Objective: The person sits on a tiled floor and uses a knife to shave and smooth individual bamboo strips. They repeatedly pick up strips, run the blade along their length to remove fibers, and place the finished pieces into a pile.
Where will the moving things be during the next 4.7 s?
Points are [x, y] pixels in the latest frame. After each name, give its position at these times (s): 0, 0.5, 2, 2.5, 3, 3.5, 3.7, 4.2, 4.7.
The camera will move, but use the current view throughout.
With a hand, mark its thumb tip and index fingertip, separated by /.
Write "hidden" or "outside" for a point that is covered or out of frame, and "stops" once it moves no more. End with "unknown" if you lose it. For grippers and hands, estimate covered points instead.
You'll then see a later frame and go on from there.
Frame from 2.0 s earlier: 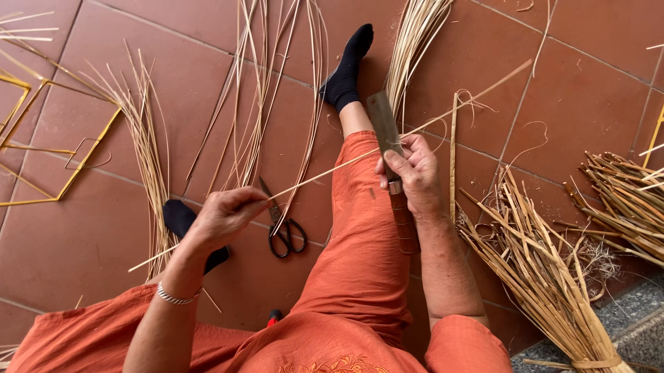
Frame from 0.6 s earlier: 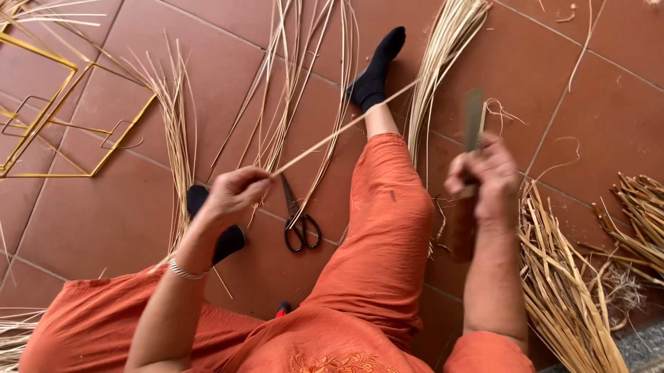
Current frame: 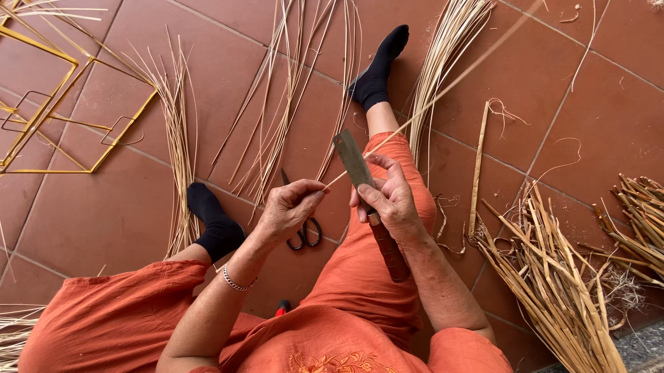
knife with wooden handle: [371, 209] [382, 201] [417, 177] [387, 223] [421, 193] [342, 248] [352, 237] [345, 248] [363, 230]
thin bamboo strip: [431, 106] [417, 108] [439, 105] [436, 112] [436, 142] [402, 140] [425, 133] [398, 140] [402, 151]
left hand: [320, 195]/[326, 191] [325, 197]/[332, 196] [326, 206]/[332, 203] [334, 196]/[346, 199] [293, 241]/[300, 240] [311, 234]/[318, 232] [306, 235]/[312, 235] [306, 240]/[312, 241] [285, 256]/[290, 254]
right hand: [363, 186]/[367, 160] [375, 176]/[379, 153] [416, 154]/[428, 127] [380, 198]/[370, 168] [420, 169]/[411, 149] [329, 231]/[324, 219] [339, 218]/[334, 207] [331, 228]/[327, 220] [352, 208]/[353, 203]

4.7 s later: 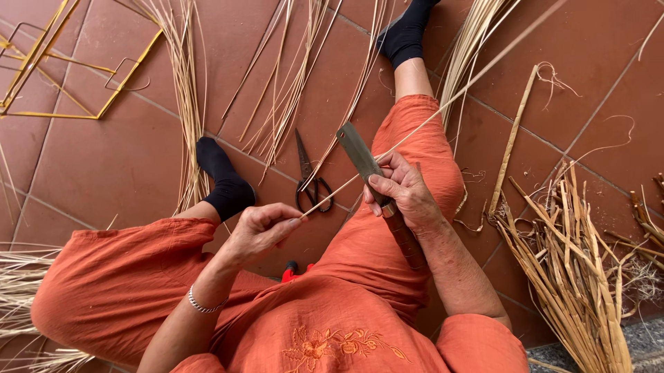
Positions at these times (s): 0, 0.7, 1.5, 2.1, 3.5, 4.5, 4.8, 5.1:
knife with wooden handle: [384, 200] [425, 174] [459, 159] [405, 178] [483, 168] [392, 194] [423, 175] [449, 165]
thin bamboo strip: [436, 114] [454, 118] [439, 128] [383, 148] [326, 128] [427, 126] [410, 136] [389, 144]
left hand: [297, 221]/[303, 220] [240, 228]/[246, 223] [198, 210]/[202, 203] [327, 170]/[325, 165] [296, 155]/[299, 144] [335, 177]/[340, 171] [318, 183]/[324, 177] [289, 187]/[294, 180]
right hand: [374, 176]/[374, 170] [420, 146]/[423, 140] [461, 129]/[465, 121] [403, 150]/[407, 143] [490, 139]/[490, 115] [381, 173]/[377, 157] [419, 149]/[420, 133] [450, 137]/[453, 120]

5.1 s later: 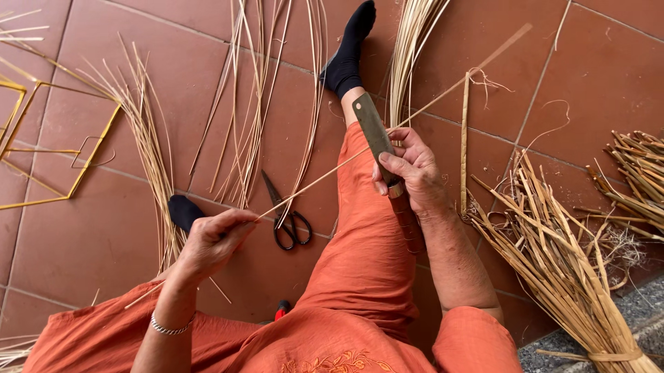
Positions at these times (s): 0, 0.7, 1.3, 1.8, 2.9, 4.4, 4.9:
knife with wooden handle: [390, 178] [430, 161] [441, 155] [458, 148] [357, 167] [361, 143] [363, 147]
thin bamboo strip: [334, 170] [312, 184] [293, 193] [279, 199] [301, 167] hidden hidden
left hand: [253, 227]/[257, 220] [214, 245]/[220, 240] [205, 243]/[212, 236] [205, 243]/[211, 237] [288, 197]/[293, 195] [238, 152]/[232, 151] [225, 150]/[223, 148]
right hand: [384, 154]/[384, 138] [426, 135]/[429, 121] [437, 127]/[440, 113] [458, 119]/[462, 107] [344, 142]/[333, 126] [359, 118]/[352, 103] [360, 121]/[355, 107]

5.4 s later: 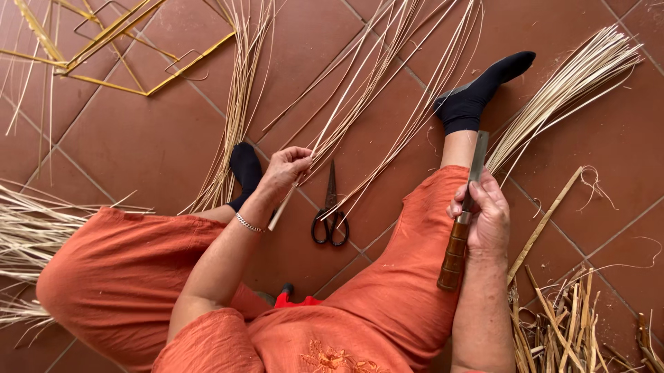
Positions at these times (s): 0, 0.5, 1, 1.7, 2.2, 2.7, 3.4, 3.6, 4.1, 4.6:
knife with wooden handle: [465, 210] [438, 219] [400, 239] [399, 230] [430, 212] [432, 223] [430, 225] [429, 225] [427, 227] [377, 258]
thin bamboo strip: [337, 107] [319, 141] [343, 143] [446, 142] [468, 152] [476, 160] [477, 162] [477, 162] [473, 163] [472, 166]
thin curved bamboo strip: hidden hidden hidden hidden [354, 91] [320, 81] [310, 71] [316, 78] stops
left hand: [312, 158]/[313, 156] [299, 197]/[301, 199] [317, 200]/[323, 199] [326, 234]/[332, 234] [314, 154]/[310, 152] [306, 153]/[305, 155] [289, 157]/[288, 159] [277, 160]/[274, 160] [322, 178]/[332, 179] [340, 227]/[351, 231]
right hand: [475, 183]/[474, 162] [443, 189]/[435, 171] [392, 211]/[385, 182] [393, 203]/[390, 178] [431, 188]/[432, 168] [431, 197]/[434, 178] [430, 197]/[433, 179] [430, 198]/[433, 178] [428, 199]/[429, 178] [371, 234]/[367, 212]

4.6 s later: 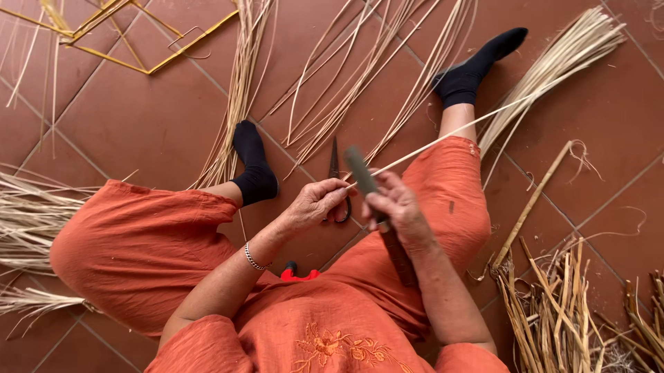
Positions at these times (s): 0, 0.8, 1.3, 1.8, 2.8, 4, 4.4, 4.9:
knife with wooden handle: [381, 218] [430, 205] [400, 219] [426, 211] [480, 194] [471, 202] [495, 199] [549, 194]
thin bamboo strip: [472, 123] [464, 148] [468, 137] [497, 134] [506, 148] [495, 155] [477, 167] [467, 174]
left hand: [344, 190]/[354, 195] [306, 208]/[314, 210] [354, 207]/[357, 200] [353, 207]/[355, 205] [333, 211]/[334, 209] [351, 213]/[356, 215] [334, 216]/[340, 218] [324, 215]/[329, 217]
right hand: [374, 194]/[370, 174] [429, 179]/[428, 166] [394, 195]/[392, 184] [422, 187]/[422, 177] [484, 166]/[489, 157] [472, 176]/[477, 169] [499, 173]/[507, 164] [557, 165]/[567, 155]

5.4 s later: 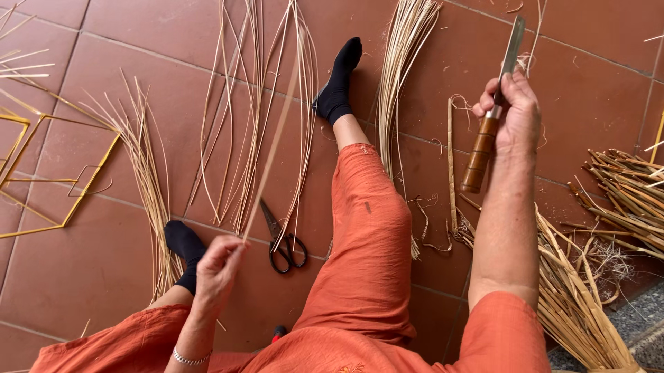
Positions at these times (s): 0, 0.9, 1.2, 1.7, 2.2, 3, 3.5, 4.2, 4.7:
knife with wooden handle: [494, 107] [306, 235] [345, 212] [333, 233] [339, 222] [366, 194] [388, 179] [441, 145] [517, 105]
thin bamboo strip: [272, 155] [261, 203] [365, 154] [353, 121] [360, 132] [375, 135] [376, 147] [356, 170] [303, 167]
left hand: [242, 248]/[245, 244] [252, 209]/[256, 206] [279, 226]/[287, 220] [299, 219]/[298, 213] [295, 230]/[296, 225] [291, 238]/[293, 235] [286, 244]/[287, 241] [268, 250]/[269, 246] [256, 241]/[257, 240]
right hand: [506, 70]/[502, 67] [289, 215]/[275, 187] [332, 189]/[319, 172] [318, 215]/[310, 198] [325, 203]/[323, 195] [354, 174]/[354, 166] [377, 154]/[379, 147] [432, 118]/[436, 109] [530, 73]/[532, 71]

